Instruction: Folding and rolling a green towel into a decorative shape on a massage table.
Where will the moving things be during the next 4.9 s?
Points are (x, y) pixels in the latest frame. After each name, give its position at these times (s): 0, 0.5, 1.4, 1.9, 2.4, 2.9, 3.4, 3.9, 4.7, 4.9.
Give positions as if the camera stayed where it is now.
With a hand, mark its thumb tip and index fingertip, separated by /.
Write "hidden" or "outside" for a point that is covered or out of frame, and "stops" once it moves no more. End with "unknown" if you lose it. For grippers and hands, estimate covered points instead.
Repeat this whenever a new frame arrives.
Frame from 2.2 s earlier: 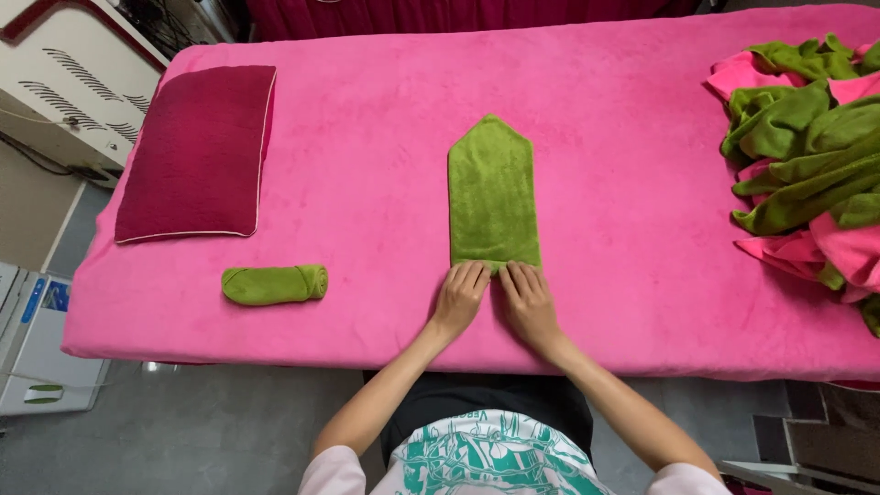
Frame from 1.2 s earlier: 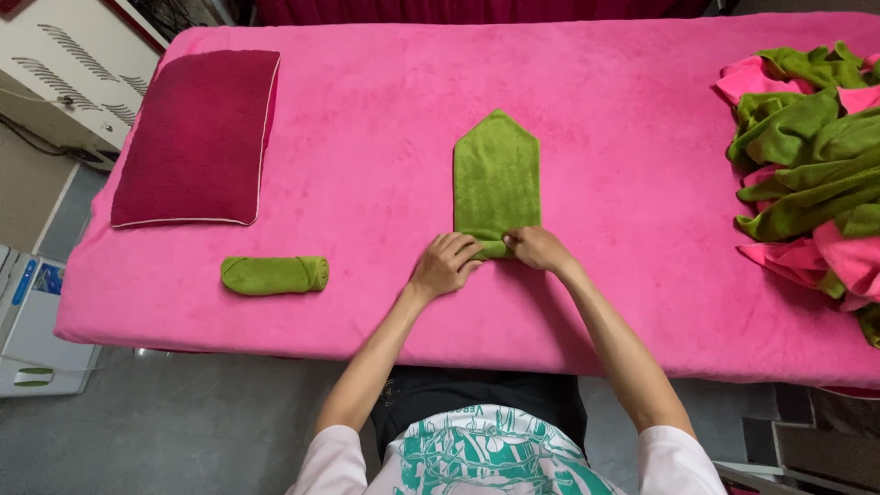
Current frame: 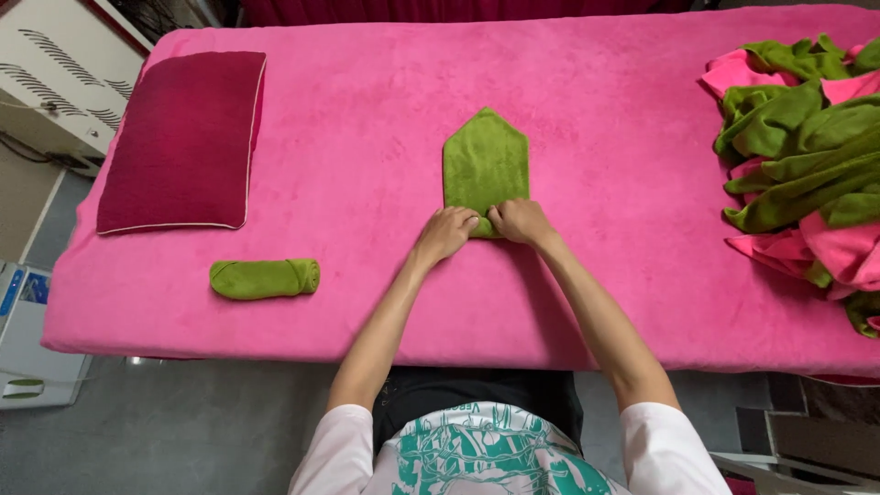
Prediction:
green towel: (485, 177) (488, 174) (484, 168) (484, 166) (486, 165) (486, 164) (483, 160) (485, 161) (488, 153) (492, 149)
left hand: (479, 217)/(482, 217) (483, 235)/(482, 211) (476, 225)/(477, 199) (477, 208)/(475, 190) (471, 212)/(466, 185) (476, 205)/(470, 166) (472, 197)/(468, 174) (464, 179)/(470, 172) (464, 168)/(461, 154) (467, 146)/(463, 148)
right hand: (489, 209)/(504, 225) (491, 203)/(507, 219) (484, 185)/(503, 208) (488, 196)/(494, 186) (489, 184)/(497, 188) (484, 170)/(500, 189) (519, 163)/(511, 162) (521, 170)/(530, 149) (480, 148)/(488, 154) (472, 156)/(477, 139)

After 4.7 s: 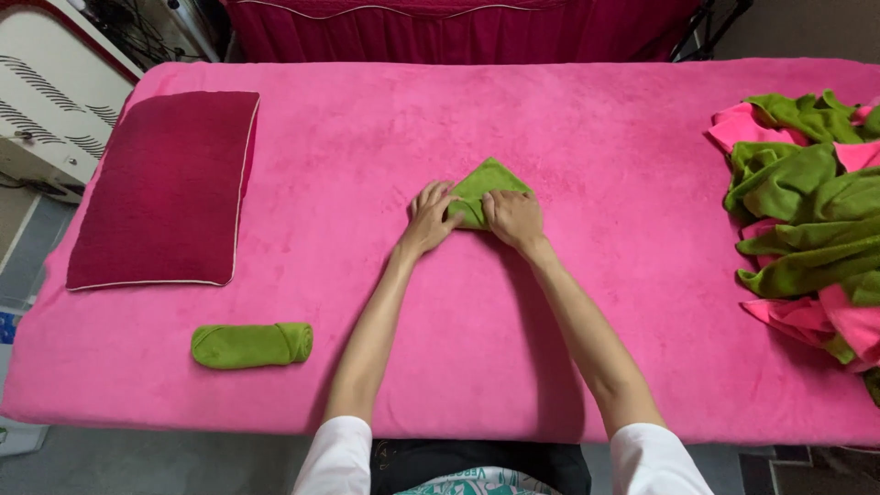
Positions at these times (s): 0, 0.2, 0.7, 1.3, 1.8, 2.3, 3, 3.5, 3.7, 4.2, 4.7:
green towel: (491, 201) (496, 197) (496, 186) (495, 169) (502, 207) (482, 281) (457, 296) (456, 297) (458, 300) (467, 289) (474, 283)
left hand: (466, 215)/(464, 200) (470, 193)/(464, 193) (432, 214)/(423, 196) (439, 233)/(427, 224) (501, 232)/(508, 174) (482, 301)/(492, 266) (454, 269)/(456, 268) (449, 289)/(453, 288) (450, 304)/(453, 303) (457, 292)/(460, 278) (475, 279)/(471, 266)
right hand: (483, 196)/(491, 200) (476, 206)/(481, 189) (467, 169)/(482, 172) (471, 138)/(487, 142) (525, 186)/(520, 185) (525, 261)/(526, 253) (469, 302)/(477, 292) (472, 295)/(473, 287) (474, 302)/(457, 284) (462, 298)/(460, 278) (478, 285)/(478, 272)

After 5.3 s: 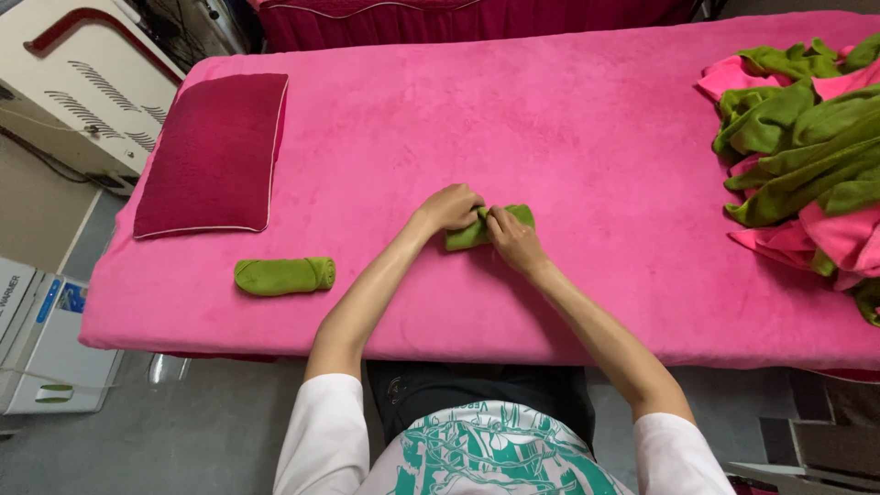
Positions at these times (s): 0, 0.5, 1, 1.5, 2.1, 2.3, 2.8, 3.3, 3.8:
green towel: (488, 228) (484, 228) (484, 227) (484, 229) (486, 229) (487, 227) (477, 273) (479, 271) (488, 248)
left hand: (475, 215)/(485, 210) (471, 224)/(480, 206) (472, 239)/(479, 221) (472, 242)/(477, 225) (474, 243)/(478, 227) (477, 256)/(480, 221) (473, 280)/(475, 255) (500, 298)/(503, 258) (505, 275)/(506, 231)
right hand: (489, 225)/(488, 218) (489, 229)/(484, 221) (498, 241)/(490, 224) (492, 245)/(482, 230) (497, 245)/(483, 225) (495, 241)/(482, 224) (484, 278)/(477, 255) (514, 284)/(529, 265) (521, 259)/(531, 238)

